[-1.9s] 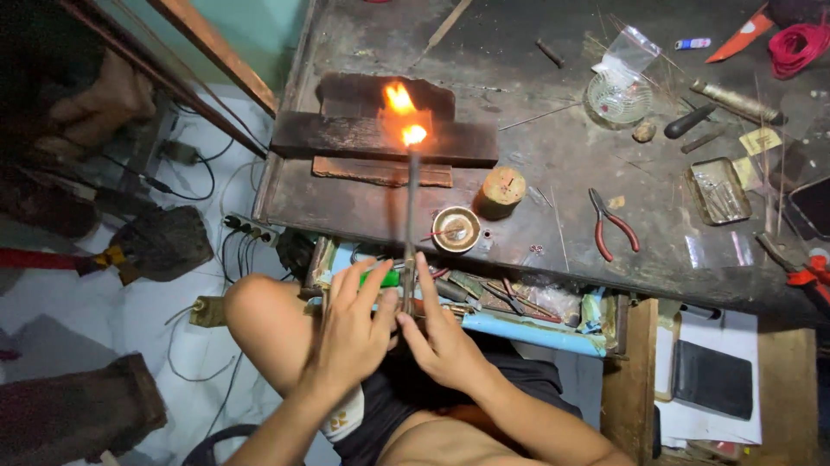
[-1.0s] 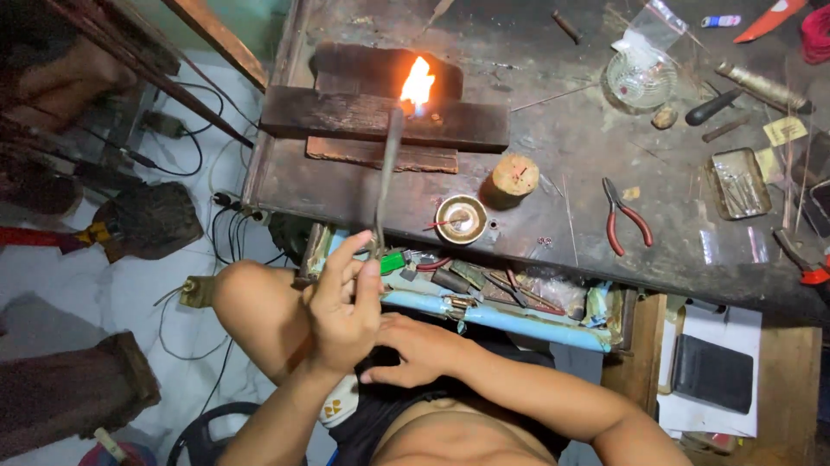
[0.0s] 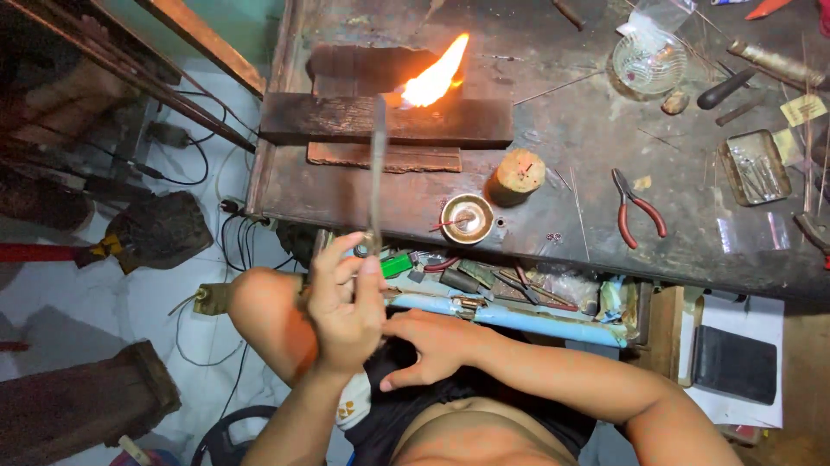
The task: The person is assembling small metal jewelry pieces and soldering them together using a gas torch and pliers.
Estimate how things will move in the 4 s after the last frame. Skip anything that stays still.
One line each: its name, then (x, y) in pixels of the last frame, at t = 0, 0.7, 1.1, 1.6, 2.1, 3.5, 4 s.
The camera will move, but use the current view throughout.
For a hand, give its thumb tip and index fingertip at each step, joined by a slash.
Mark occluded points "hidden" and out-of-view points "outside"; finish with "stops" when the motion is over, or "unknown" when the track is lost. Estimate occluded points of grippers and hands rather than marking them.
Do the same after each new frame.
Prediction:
gas torch: (375, 217) (382, 219) (377, 220) (387, 214) (380, 218) (378, 220) (403, 218)
left hand: (373, 269)/(357, 238) (381, 275)/(366, 243) (376, 276)/(363, 242) (380, 262)/(375, 234) (376, 274)/(366, 242) (375, 275)/(364, 241) (397, 274)/(387, 240)
right hand: (391, 385)/(374, 340) (388, 392)/(376, 352) (390, 400)/(378, 355) (439, 343)/(420, 301) (458, 330)/(444, 304) (461, 323)/(446, 301) (460, 323)/(446, 303)

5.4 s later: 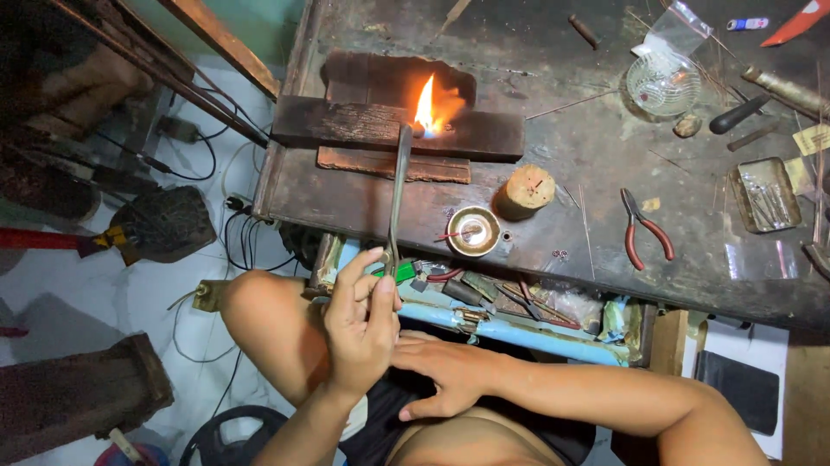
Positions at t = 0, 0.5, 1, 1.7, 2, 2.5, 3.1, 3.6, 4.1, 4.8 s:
gas torch: (393, 230) (412, 225) (413, 228) (392, 223) (410, 229) (409, 228) (391, 225) (391, 226) (396, 231) (373, 225)
left hand: (390, 287)/(380, 251) (407, 281)/(398, 246) (407, 284)/(401, 252) (389, 279)/(379, 243) (403, 286)/(396, 252) (403, 286)/(396, 254) (387, 284)/(380, 247) (389, 286)/(379, 248) (391, 290)/(383, 256) (372, 284)/(361, 249)
right hand: (409, 415)/(373, 365) (412, 421)/(372, 362) (413, 418)/(376, 362) (413, 419)/(374, 354) (410, 418)/(378, 363) (408, 412)/(386, 364) (404, 406)/(375, 352) (404, 408)/(375, 356) (406, 407)/(382, 352) (406, 415)/(373, 352)

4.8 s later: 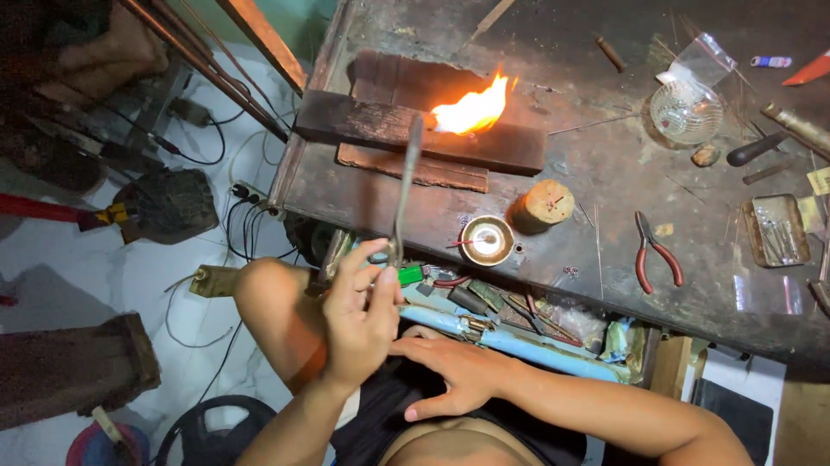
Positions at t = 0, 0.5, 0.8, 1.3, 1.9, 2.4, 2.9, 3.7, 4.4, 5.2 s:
gas torch: (398, 221) (429, 235) (399, 229) (431, 233) (411, 234) (414, 223) (437, 243) (386, 226) (497, 257) (400, 235)
left hand: (392, 280)/(384, 244) (415, 292)/(412, 259) (393, 283)/(385, 248) (418, 289)/(415, 257) (402, 293)/(394, 259) (407, 280)/(397, 246) (418, 299)/(419, 275) (381, 275)/(370, 244) (459, 326)/(482, 291) (395, 289)/(384, 257)
right hand: (414, 413)/(384, 347) (415, 417)/(386, 360) (413, 412)/(384, 351) (417, 412)/(391, 352) (420, 413)/(393, 344) (424, 417)/(387, 354) (426, 418)/(392, 361) (422, 419)/(388, 361) (430, 427)/(408, 393) (425, 423)/(397, 365)

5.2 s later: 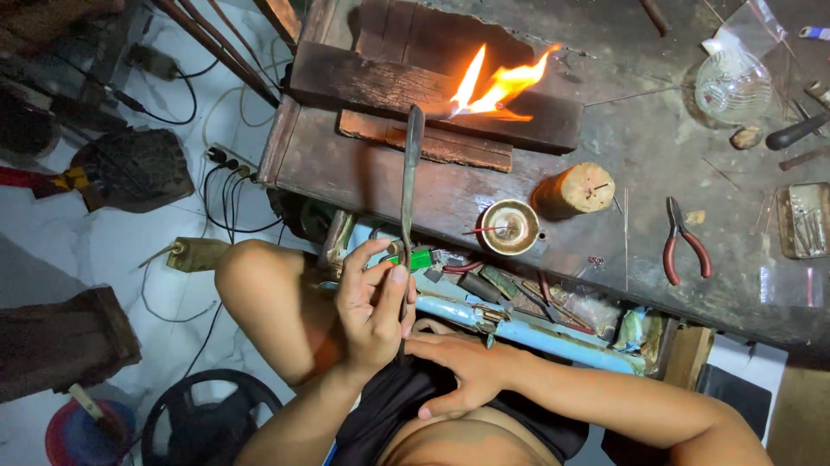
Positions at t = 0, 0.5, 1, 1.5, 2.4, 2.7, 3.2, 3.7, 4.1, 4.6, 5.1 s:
gas torch: (406, 217) (407, 223) (404, 218) (413, 212) (419, 210) (416, 209) (513, 229) (504, 227) (526, 254) (505, 225) (507, 226)
left hand: (400, 277)/(387, 242) (402, 281)/(388, 248) (398, 278)/(384, 244) (404, 270)/(393, 233) (409, 266)/(401, 228) (407, 271)/(393, 236) (473, 298)/(504, 264) (468, 295)/(501, 259) (479, 323)/(510, 289) (468, 297)/(502, 257) (468, 298)/(504, 259)
right hand: (427, 411)/(397, 351) (430, 409)/(402, 353) (430, 410)/(399, 354) (429, 403)/(401, 345) (433, 406)/(403, 343) (432, 407)/(400, 337) (435, 410)/(411, 373) stops

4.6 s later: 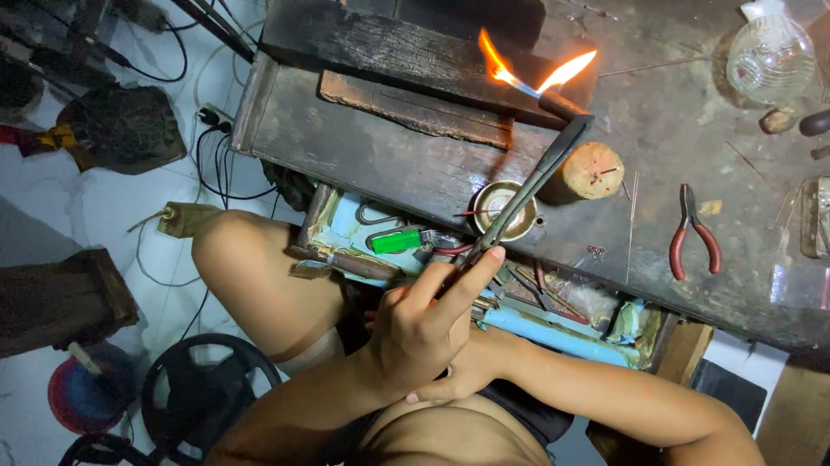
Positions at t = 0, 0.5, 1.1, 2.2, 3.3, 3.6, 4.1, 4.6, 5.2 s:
gas torch: (506, 216) (507, 217) (501, 214) (48, 181) hidden hidden hidden hidden hidden
light blue tool drawer: (482, 280) (482, 280) (482, 280) (482, 280) (482, 280) (482, 280) (490, 282) (513, 268) (478, 309)
left hand: (461, 293)/(500, 254) (461, 294)/(502, 256) (458, 286)/(497, 250) (74, 207)/outside (249, 58)/(258, 76) (231, 49)/(236, 52) outside (279, 112)/(274, 105) (413, 307)/(406, 305)
right hand: (424, 400)/(403, 367) (422, 398)/(404, 365) (422, 397)/(404, 367) (461, 369)/(434, 332) (483, 319)/(485, 289) (482, 316)/(484, 284) (485, 329)/(488, 305) (489, 357)/(491, 322) (492, 311)/(492, 297)

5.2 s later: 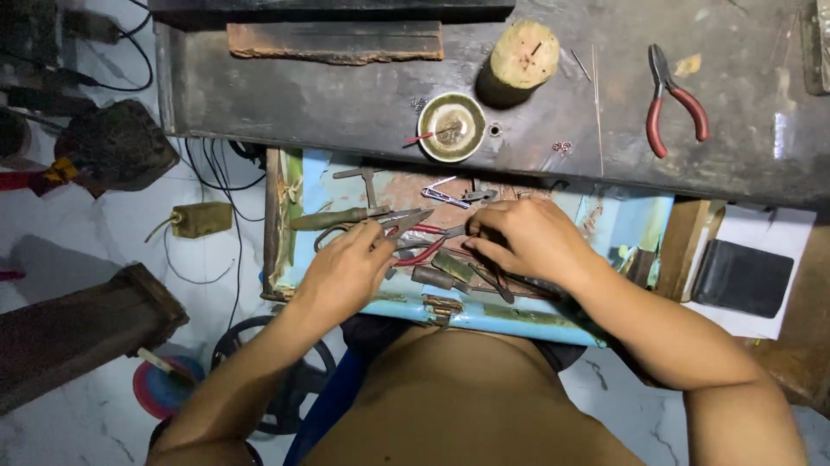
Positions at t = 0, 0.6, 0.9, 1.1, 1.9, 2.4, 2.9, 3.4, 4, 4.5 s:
metal tweezers: hidden hidden outside outside outside outside (321, 63) (329, 50) stops
left hand: (392, 255)/(385, 254) (378, 229)/(376, 226) (298, 17)/outside outside outside outside (307, 70)/(314, 46) (382, 111)/(381, 63) (427, 134)/(404, 86) (420, 122)/(400, 81)
right hand: (475, 243)/(475, 228) (443, 300)/(457, 277) (441, 322)/(445, 281) (439, 305)/(460, 273) (454, 282)/(473, 255) (460, 284)/(477, 252) (481, 283)/(499, 257) (488, 252)/(499, 246) (608, 169)/(620, 133) (618, 160)/(617, 161)

